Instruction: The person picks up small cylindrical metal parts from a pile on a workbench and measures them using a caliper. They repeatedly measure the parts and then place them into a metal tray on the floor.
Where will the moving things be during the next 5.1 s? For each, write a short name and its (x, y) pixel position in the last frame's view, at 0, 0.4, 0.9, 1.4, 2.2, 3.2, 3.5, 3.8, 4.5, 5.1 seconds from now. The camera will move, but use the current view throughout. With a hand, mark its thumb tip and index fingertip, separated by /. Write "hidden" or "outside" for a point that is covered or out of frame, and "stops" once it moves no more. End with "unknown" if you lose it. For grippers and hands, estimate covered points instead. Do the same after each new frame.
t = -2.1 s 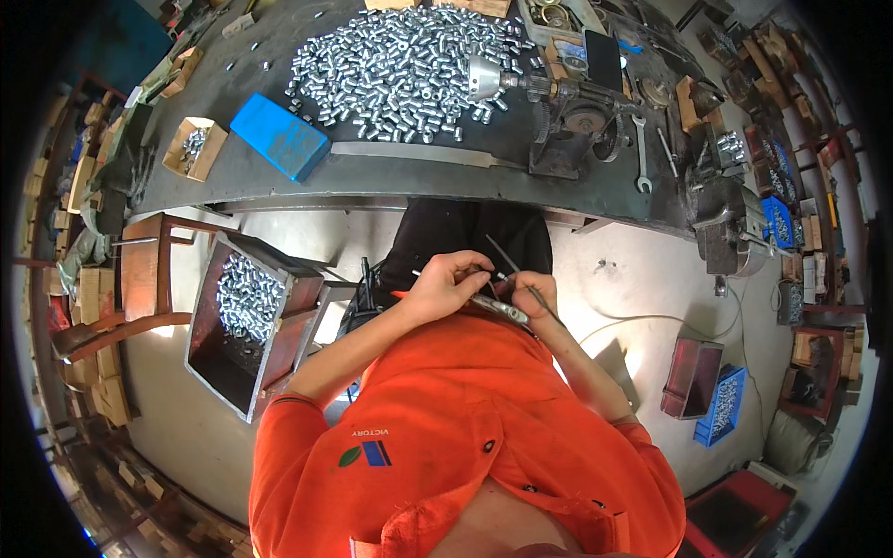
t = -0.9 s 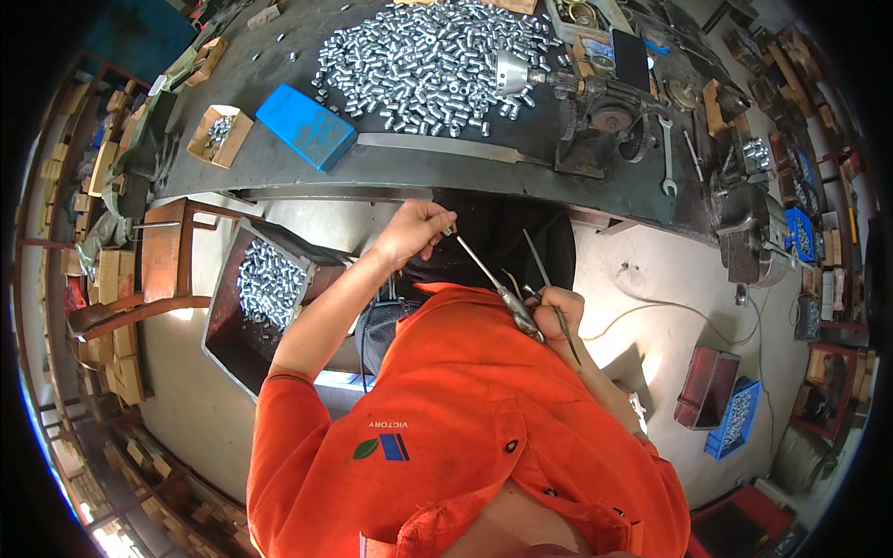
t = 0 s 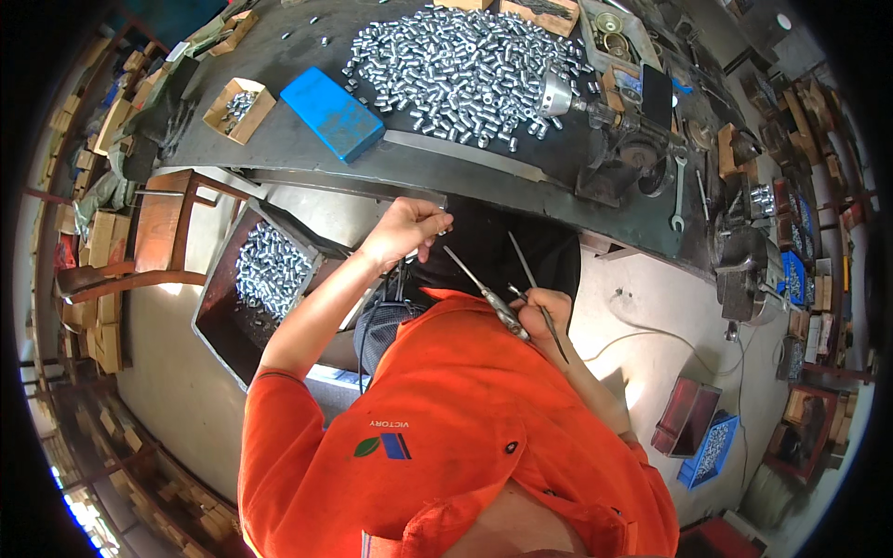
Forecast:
long thin round file: (539, 297) (521, 272) (514, 263) (532, 287) (554, 271) (518, 279) (519, 284) (522, 284) (515, 272) (501, 269)
small metal plug gauge: (519, 303) (492, 265) (492, 263) (510, 308) (530, 274) (502, 288) (501, 291) (504, 291) (481, 270) (479, 266)
silver air blow gun: (501, 310) (507, 263) stops
small cylindrical metal part: (441, 227) (455, 250) (479, 258) (437, 222) (454, 188) hidden hidden hidden hidden hidden
left hand: (449, 220)/(448, 231) (448, 248)/(461, 242) (474, 254)/(485, 250) (438, 227)/(440, 213) (454, 195)/(458, 183) (277, 255)/(269, 244) (280, 250)/(278, 246) (274, 252)/(270, 252) (438, 253)/(459, 255) (464, 259)/(471, 257)
right hand: (527, 305)/(535, 314) (506, 286)/(524, 291) (499, 279)/(518, 281) (531, 322)/(556, 318) (542, 282)/(558, 292) (516, 295)/(531, 305) (514, 298)/(529, 309) (515, 301)/(530, 308) (499, 286)/(520, 286) (487, 286)/(505, 287)

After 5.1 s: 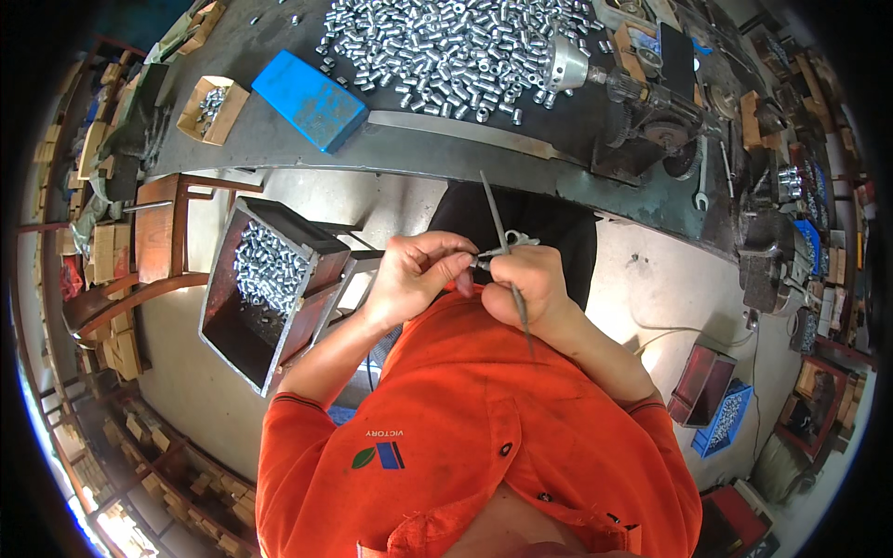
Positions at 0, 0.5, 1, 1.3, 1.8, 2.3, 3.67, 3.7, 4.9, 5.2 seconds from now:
long thin round file: (509, 266) (524, 263) (532, 303) (508, 270) (598, 281) (559, 281) (523, 279) (524, 277) (534, 303) (521, 293)
small metal plug gauge: (484, 264) (491, 261) (500, 315) (469, 262) (572, 279) (532, 282) (488, 282) (486, 278) (509, 323) (494, 311)
small cylindrical metal part: (472, 261) (466, 252) (433, 227) (450, 199) (477, 156) hidden hidden hidden hidden hidden
small cylindrical metal part: hidden hidden hidden hidden hidden hidden (408, 252) (421, 256) (418, 220) (419, 226)
left hand: (467, 258)/(475, 254) (467, 266)/(471, 248) (428, 233)/(432, 220) (468, 253)/(478, 234) (475, 166)/(475, 155) (354, 92)/(355, 70) (407, 265)/(407, 240) (420, 268)/(419, 244) (420, 226)/(421, 212) (424, 235)/(424, 220)
right hand: (494, 285)/(514, 287) (512, 276)/(525, 280) (520, 328)/(551, 323) (491, 274)/(505, 277) (585, 288)/(599, 309) (544, 297)/(564, 303) (506, 300)/(538, 296) (504, 302)/(537, 294) (530, 338)/(564, 329) (517, 325)/(548, 318)

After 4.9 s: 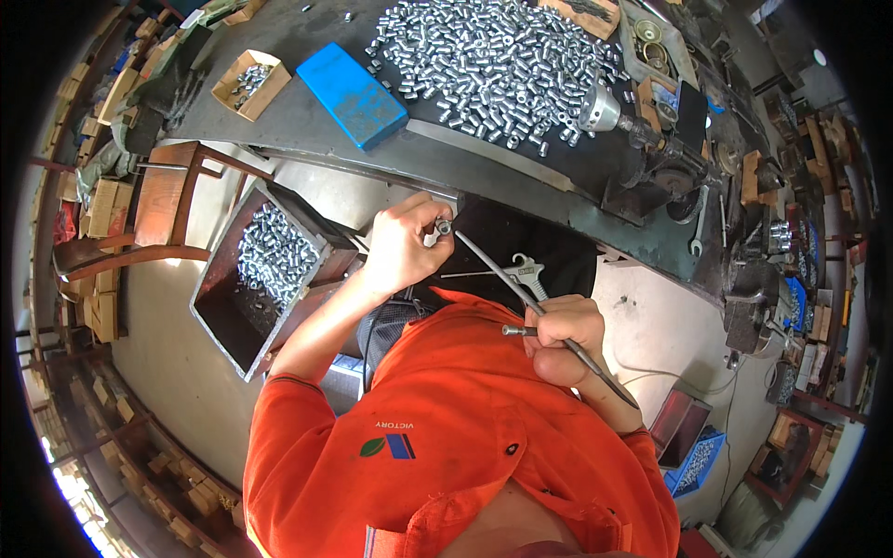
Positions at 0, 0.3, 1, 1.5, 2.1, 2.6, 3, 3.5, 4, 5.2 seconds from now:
long thin round file: (544, 315) (532, 305) (571, 287) (558, 284) (544, 296) (543, 296) (544, 297) (544, 282) (524, 277) (523, 289)
small metal plug gauge: (519, 331) (506, 319) (548, 287) (544, 286) (524, 298) (518, 292) (517, 292) (510, 279) (500, 271) (486, 277)
small cylindrical metal part: hidden hidden hidden hidden hidden hidden hidden (446, 236) (486, 266) (487, 247)
left hand: (443, 234)/(447, 220) (445, 242)/(449, 228) (473, 27)/(458, 8) (274, 225)/(269, 226) (291, 235)/(287, 234) (297, 228)/(293, 228) (289, 228)/(287, 225) (434, 223)/(450, 229) (483, 254)/(487, 262) (480, 256)/(490, 239)
right hand: (537, 347)/(569, 341) (525, 334)/(555, 331) (559, 291)/(571, 312) (547, 299)/(563, 312) (528, 313)/(546, 321) (524, 313)/(539, 318) (530, 310)/(547, 319) (529, 293)/(550, 301) (512, 291)/(531, 293) (506, 293)/(521, 296)

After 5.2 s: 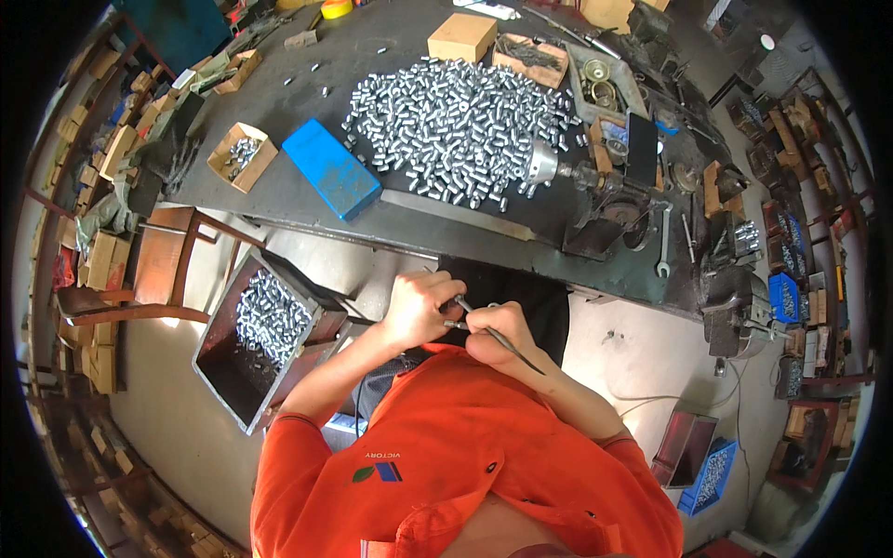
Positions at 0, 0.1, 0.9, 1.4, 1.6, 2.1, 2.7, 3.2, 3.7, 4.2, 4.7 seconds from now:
long thin round file: (493, 332) (490, 325) (534, 325) (514, 320) (512, 323) (517, 326) (489, 322) (489, 318) (511, 339) (495, 330) (545, 330)
small metal plug gauge: (458, 325) (458, 321) (517, 328) (500, 327) (496, 330) (497, 331) (462, 320) (466, 319) (489, 355) (462, 321) (524, 333)
small cylindrical metal part: hidden hidden hidden hidden hidden (293, 274) (441, 315) (452, 317) (419, 274) (456, 292) hidden
left hand: (452, 308)/(459, 292) (455, 303)/(462, 288) (267, 250)/(269, 248) (278, 294)/(267, 285) (277, 293)/(268, 290) (290, 281)/(290, 268) (443, 327)/(450, 310) (454, 316)/(456, 319) (417, 284)/(422, 267) (451, 299)/(458, 285) (420, 104)/(414, 82)
right hand: (477, 337)/(491, 338) (481, 332)/(493, 334) (522, 341)/(540, 348) (506, 337)/(525, 344) (496, 343)/(522, 347) (507, 344)/(523, 342) (477, 339)/(497, 334) (480, 334)/(496, 332) (502, 374)/(534, 364) (479, 336)/(498, 335) (533, 334)/(548, 351)

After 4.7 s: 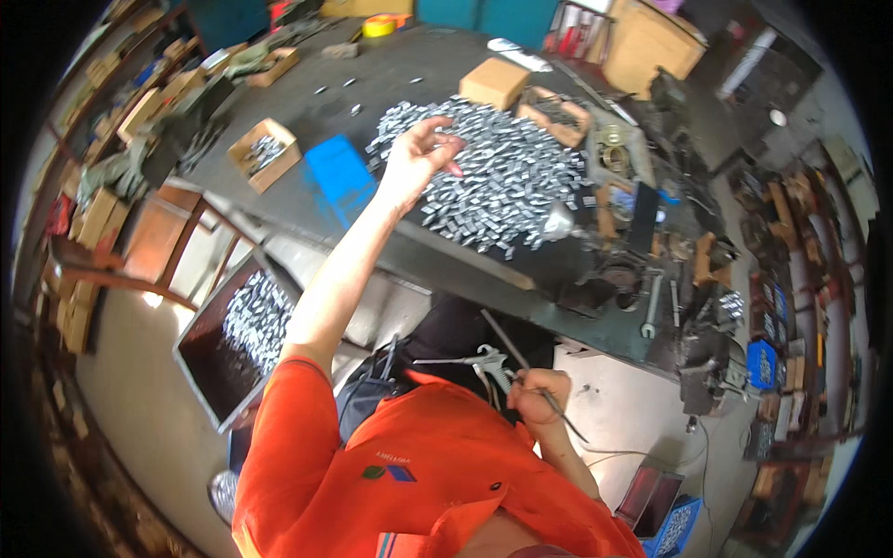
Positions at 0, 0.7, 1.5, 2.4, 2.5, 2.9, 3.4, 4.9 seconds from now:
long thin round file: (534, 378) (515, 370) (492, 383) (501, 364) (501, 368) (504, 368) (507, 372) (477, 366)
small metal plug gauge: (513, 378) (500, 373) hidden (486, 370) (485, 371) (486, 373) (489, 375) (449, 356)
left hand: (456, 145)/(453, 122) (277, 317)/(268, 307) (276, 305)/(275, 304) (299, 334)/(291, 326) (301, 335)/(292, 326) (297, 323)/(291, 323) (293, 324)/(289, 322) (425, 340)/(434, 346)
right hand: (522, 380)/(534, 398) (504, 385)/(524, 394) (486, 391)/(499, 397) (489, 382)/(507, 382) (492, 385)/(507, 384) (494, 385)/(508, 388) (491, 388)/(509, 391) (465, 375)/(482, 375)

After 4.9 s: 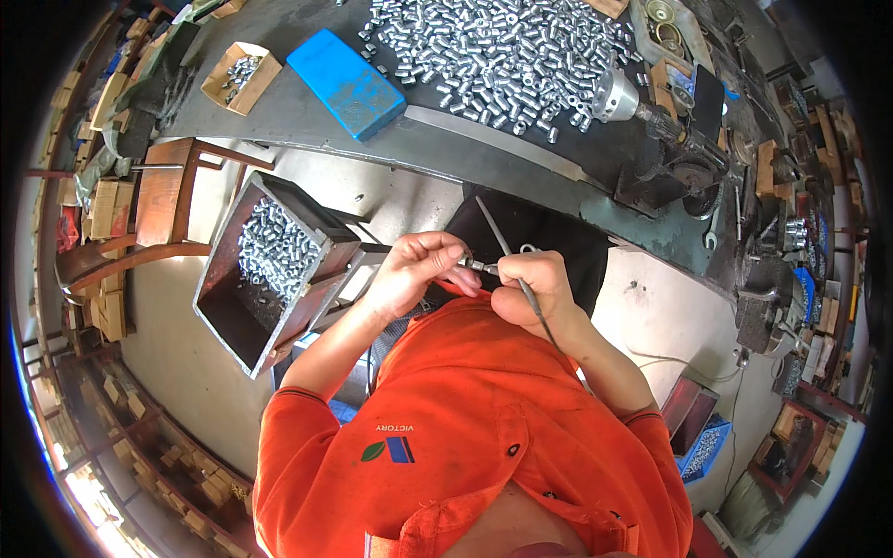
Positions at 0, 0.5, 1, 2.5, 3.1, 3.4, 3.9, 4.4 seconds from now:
long thin round file: (520, 279) (524, 272) (552, 312) (558, 286) (556, 289) (529, 288) (519, 271) (554, 273)
small metal plug gauge: (486, 268) (497, 270) (525, 327) (539, 291) (534, 293) (495, 290) (489, 268) (519, 267)
small cylindrical metal part: (466, 262) (479, 263) (447, 231) hidden hidden hidden hidden hidden
small cylindrical metal part: hidden hidden hidden hidden hidden (390, 233) (475, 263) (456, 232)
left hand: (454, 249)/(467, 255) (479, 276)/(481, 258) (448, 240)/(449, 226) (281, 246)/(283, 231) (283, 229)/(284, 225) (382, 234)/(393, 225) (469, 251)/(476, 261) (459, 245)/(467, 233)
right hand: (505, 290)/(527, 290) (509, 283)/(523, 290) (544, 345)/(575, 339) (546, 302)/(566, 311) (543, 309)/(564, 310) (516, 307)/(541, 306) (504, 289)/(526, 289) (538, 285)/(560, 290)

